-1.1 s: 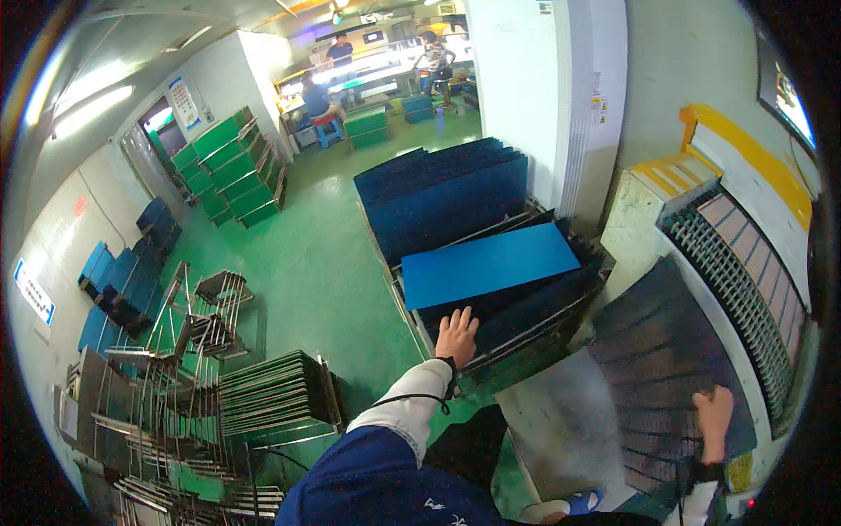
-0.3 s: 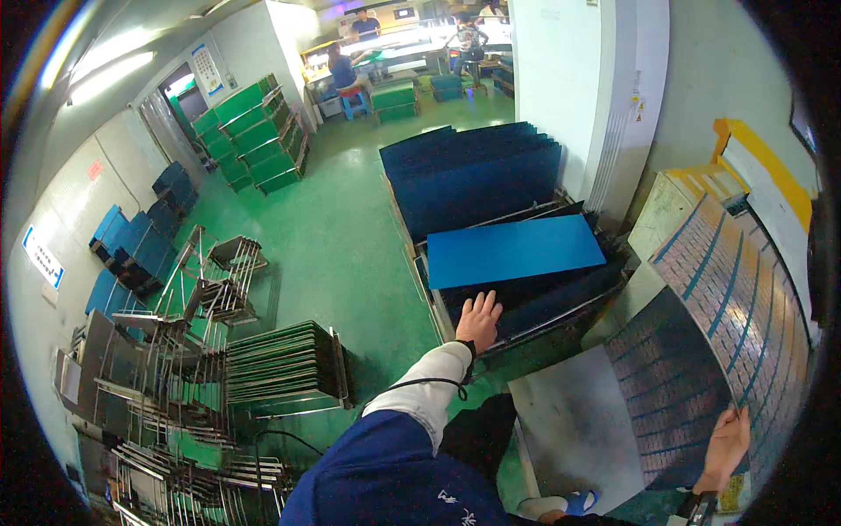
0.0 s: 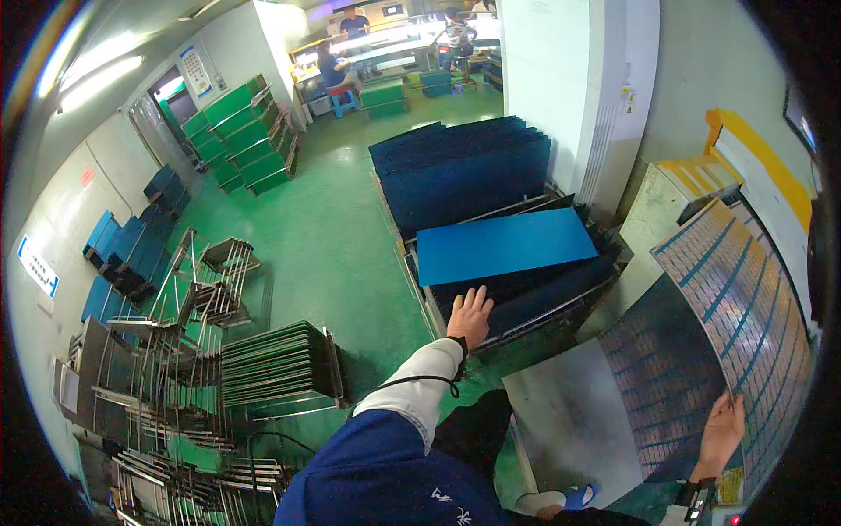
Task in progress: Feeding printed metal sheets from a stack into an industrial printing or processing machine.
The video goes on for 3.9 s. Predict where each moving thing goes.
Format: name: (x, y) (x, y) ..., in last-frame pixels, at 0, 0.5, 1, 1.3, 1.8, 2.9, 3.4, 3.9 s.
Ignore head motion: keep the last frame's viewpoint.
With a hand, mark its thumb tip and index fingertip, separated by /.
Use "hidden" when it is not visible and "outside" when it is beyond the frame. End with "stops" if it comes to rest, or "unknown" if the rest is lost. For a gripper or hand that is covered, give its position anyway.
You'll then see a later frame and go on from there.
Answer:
printed metal sheet with copper pattern and blue stripes: (746, 322) (732, 332) (744, 337) (747, 335) (750, 326) (755, 321) stops
printed metal sheet with copper pattern and blue stripes: (660, 381) (660, 381) (660, 381) (660, 381) (660, 381) (670, 390) (690, 377) (688, 381)
right hand: (741, 400)/(735, 391) (729, 392)/(724, 390) (726, 387)/(716, 384) (725, 374)/(720, 371) (728, 361)/(724, 359) (698, 372)/(704, 368) (674, 390)/(675, 389) (661, 403)/(663, 403)

